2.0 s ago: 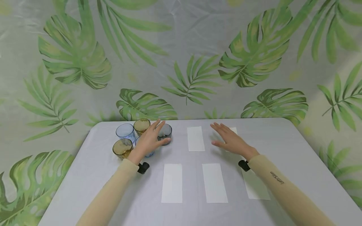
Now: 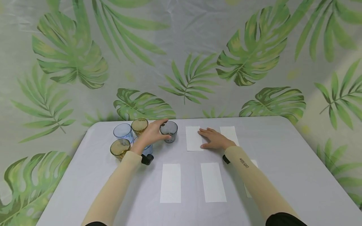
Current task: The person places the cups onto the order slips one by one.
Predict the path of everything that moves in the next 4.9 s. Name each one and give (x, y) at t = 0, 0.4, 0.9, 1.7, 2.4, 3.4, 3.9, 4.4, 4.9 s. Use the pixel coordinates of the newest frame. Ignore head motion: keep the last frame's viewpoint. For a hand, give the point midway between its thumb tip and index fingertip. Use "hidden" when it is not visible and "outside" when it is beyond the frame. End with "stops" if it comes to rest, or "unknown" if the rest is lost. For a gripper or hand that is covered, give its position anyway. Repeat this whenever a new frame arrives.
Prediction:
gray glass cup: (169, 132) (178, 131) (187, 132) (194, 133) stops
left hand: (173, 127) (182, 127) (191, 128) (198, 129) (197, 128) (193, 127) (184, 128) (170, 132) (156, 138)
right hand: (202, 139) (202, 139) (202, 138) (203, 139) (203, 138) (216, 133) (223, 134) (229, 135) (234, 136)

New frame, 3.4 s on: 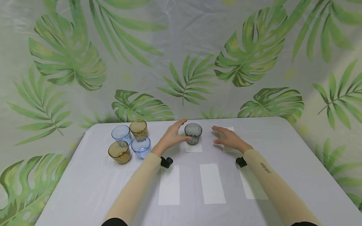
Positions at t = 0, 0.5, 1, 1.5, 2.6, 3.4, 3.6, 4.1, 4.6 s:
blue glass cup: (141, 148) (141, 148) (141, 148) (141, 148) (141, 147) (144, 149) (148, 148) (162, 149) (178, 149)
left hand: (192, 128) (183, 129) (168, 133) (154, 139) (145, 143) (149, 144) (153, 144) (166, 144) (183, 145)
right hand: (215, 134) (222, 135) (228, 136) (232, 137) (235, 140) stops

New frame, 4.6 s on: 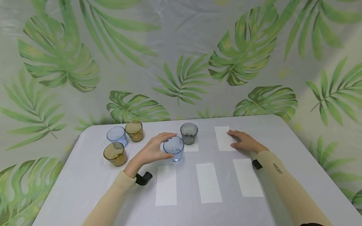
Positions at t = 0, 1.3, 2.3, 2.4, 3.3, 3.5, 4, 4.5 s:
blue glass cup: (174, 149) (211, 144) (223, 135) (224, 134) (229, 133) stops
left hand: (178, 145) (216, 140) (227, 130) (228, 130) (232, 128) stops

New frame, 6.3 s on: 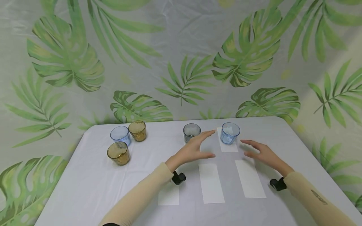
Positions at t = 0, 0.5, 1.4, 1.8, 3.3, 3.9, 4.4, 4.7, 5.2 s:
amber glass cup: (119, 153) (119, 153) (119, 153) (119, 153) (119, 153) (119, 153) (126, 154) (135, 155) (150, 155)
left hand: (217, 142) (197, 148) (155, 151) (135, 148) (119, 151) (120, 150) (126, 151) (136, 151) (151, 152)
right hand: (244, 146) (245, 152) (252, 161) (254, 164) (255, 177) stops

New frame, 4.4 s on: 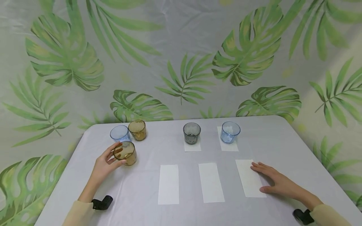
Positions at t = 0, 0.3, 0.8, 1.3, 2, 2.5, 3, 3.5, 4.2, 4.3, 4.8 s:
amber glass cup: (126, 153) (135, 154) (150, 154) (171, 155) (200, 159) (223, 163) (238, 166) (246, 167) (254, 170) (255, 171) (258, 173)
left hand: (126, 150) (135, 150) (151, 151) (172, 152) (200, 156) (223, 159) (237, 161) (246, 163) (254, 166) (255, 167) (258, 169)

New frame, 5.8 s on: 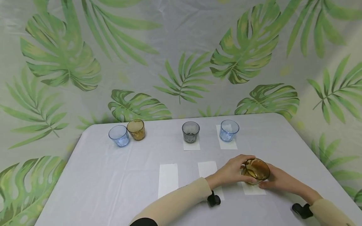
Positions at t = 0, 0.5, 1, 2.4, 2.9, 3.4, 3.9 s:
left hand: (256, 167) (249, 162) (220, 153) (155, 141) (129, 136) (114, 135) (113, 136)
right hand: (258, 172) (259, 168) (256, 167) (227, 167) (222, 169) (216, 172) (215, 176)

